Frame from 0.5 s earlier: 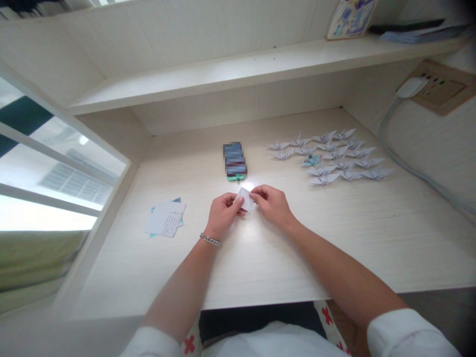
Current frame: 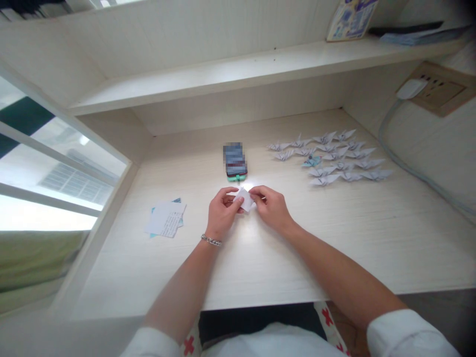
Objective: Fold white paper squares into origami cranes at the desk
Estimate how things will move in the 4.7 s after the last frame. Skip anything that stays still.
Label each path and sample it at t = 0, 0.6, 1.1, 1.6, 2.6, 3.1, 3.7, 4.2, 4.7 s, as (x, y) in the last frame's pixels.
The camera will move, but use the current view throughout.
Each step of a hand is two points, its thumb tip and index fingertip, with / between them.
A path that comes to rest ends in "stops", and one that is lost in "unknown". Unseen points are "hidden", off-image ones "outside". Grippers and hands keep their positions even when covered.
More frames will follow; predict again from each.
left hand: (244, 199)/(239, 191) (248, 206)/(245, 196) (243, 207)/(242, 198) (249, 211)/(243, 188) (241, 201)/(241, 192) (248, 205)/(245, 195) (254, 209)/(243, 197) (243, 202)/(240, 192) (242, 197)/(243, 194)
right hand: (255, 196)/(248, 194) (250, 197)/(249, 199) (248, 202)/(245, 201) (250, 198)/(248, 200) (251, 194)/(243, 199) (255, 200)/(251, 199) (254, 197)/(250, 197) (248, 200)/(246, 197) (245, 205)/(245, 202)

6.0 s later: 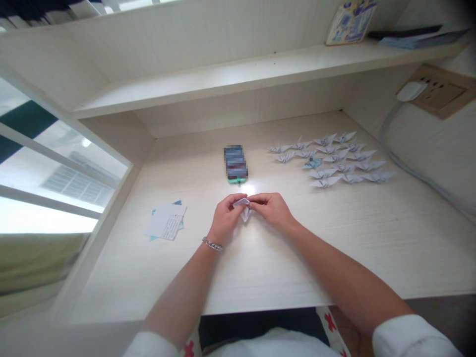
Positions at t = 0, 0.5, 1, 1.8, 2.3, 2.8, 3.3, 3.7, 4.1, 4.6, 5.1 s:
partly folded white origami paper: (243, 207) (243, 208) (245, 208) (247, 208) (243, 205) (246, 206) (247, 207) (249, 201) (246, 205) (252, 200) (252, 202)
left hand: (246, 205)/(248, 197) (248, 206)/(248, 200) (249, 209)/(251, 206) (250, 210)/(252, 212) (246, 202)/(247, 195) (246, 201)/(247, 192) (247, 206)/(249, 194) (245, 205)/(244, 194) (244, 205)/(246, 199) stops
right hand: (249, 204)/(244, 201) (247, 206)/(244, 200) (249, 203)/(246, 199) (255, 196)/(251, 197) (249, 202)/(246, 197) (250, 201)/(246, 196) (251, 203)/(244, 197) (253, 197)/(248, 190) (253, 202)/(247, 197) (252, 197)/(249, 198) (253, 199)/(249, 200)

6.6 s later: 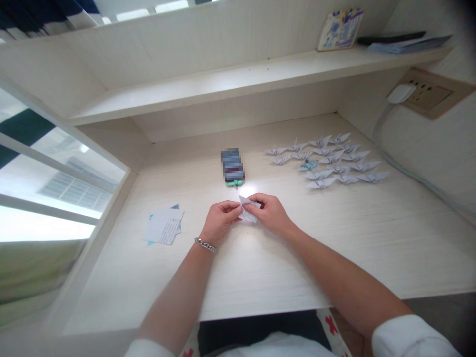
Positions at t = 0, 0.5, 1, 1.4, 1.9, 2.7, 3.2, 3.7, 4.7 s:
partly folded white origami paper: (248, 209) (245, 210) (246, 217) (247, 223) (248, 223) (245, 208) (245, 200) (245, 211) (244, 214)
left hand: (242, 209)/(243, 206) (242, 206)/(241, 205) (245, 212)/(246, 213) (247, 219)/(247, 222) (248, 217)/(248, 220) (244, 209)/(243, 203) (249, 213)/(246, 202) (243, 209)/(243, 205) (240, 208)/(243, 205)

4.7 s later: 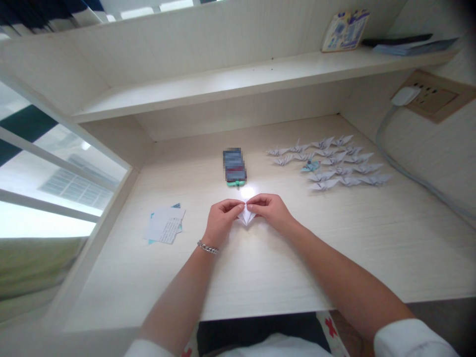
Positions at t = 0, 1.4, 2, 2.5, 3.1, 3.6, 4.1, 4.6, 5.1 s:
partly folded white origami paper: (246, 214) (247, 205) (249, 206) (250, 202) (243, 201) stops
left hand: (242, 208)/(245, 205) (249, 214)/(247, 215) (241, 209)/(242, 215) (244, 207)/(245, 208) (238, 201)/(237, 197) (241, 204)/(238, 197) (235, 202)/(238, 196) (235, 202)/(237, 195) (235, 201)/(234, 198)
right hand: (248, 208)/(247, 205) (248, 209)/(249, 195) (250, 201)/(250, 203) (254, 196)/(253, 200) (250, 204)/(246, 200) (248, 205)/(244, 197) (251, 206)/(245, 198) (254, 199)/(250, 193) (253, 200)/(250, 194)

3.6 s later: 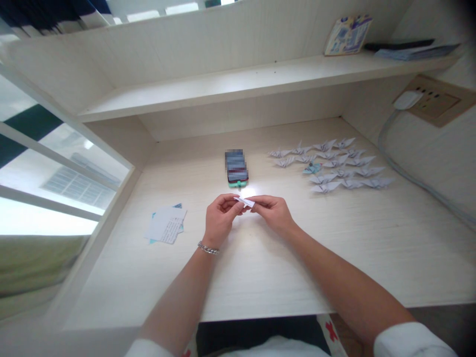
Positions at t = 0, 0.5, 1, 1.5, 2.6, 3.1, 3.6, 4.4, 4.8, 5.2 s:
partly folded white origami paper: (245, 202) (244, 202) (244, 202) (244, 202) (243, 211) stops
left hand: (243, 205)/(240, 198) (237, 203)/(240, 197) (237, 202)/(239, 196) (238, 202)/(236, 198) (246, 206)/(250, 203) (243, 209)/(247, 206) (246, 211)/(246, 203) (246, 207)/(244, 203) (248, 209)/(247, 205) (248, 211)/(249, 202)
right hand: (251, 206)/(246, 198) (253, 207)/(247, 199) (256, 200)/(252, 194) (255, 201)/(252, 195) (250, 208)/(249, 208) stops

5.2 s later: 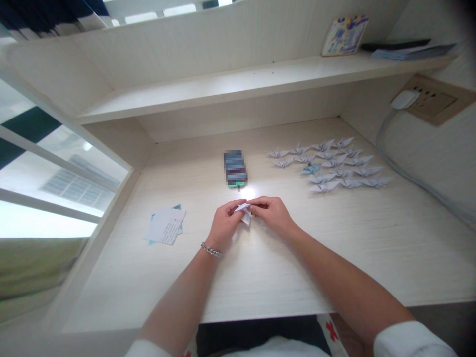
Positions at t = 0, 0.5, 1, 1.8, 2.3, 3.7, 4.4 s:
partly folded white origami paper: (244, 212) (244, 212) (243, 212) (243, 213) (244, 215) (244, 212) (249, 204)

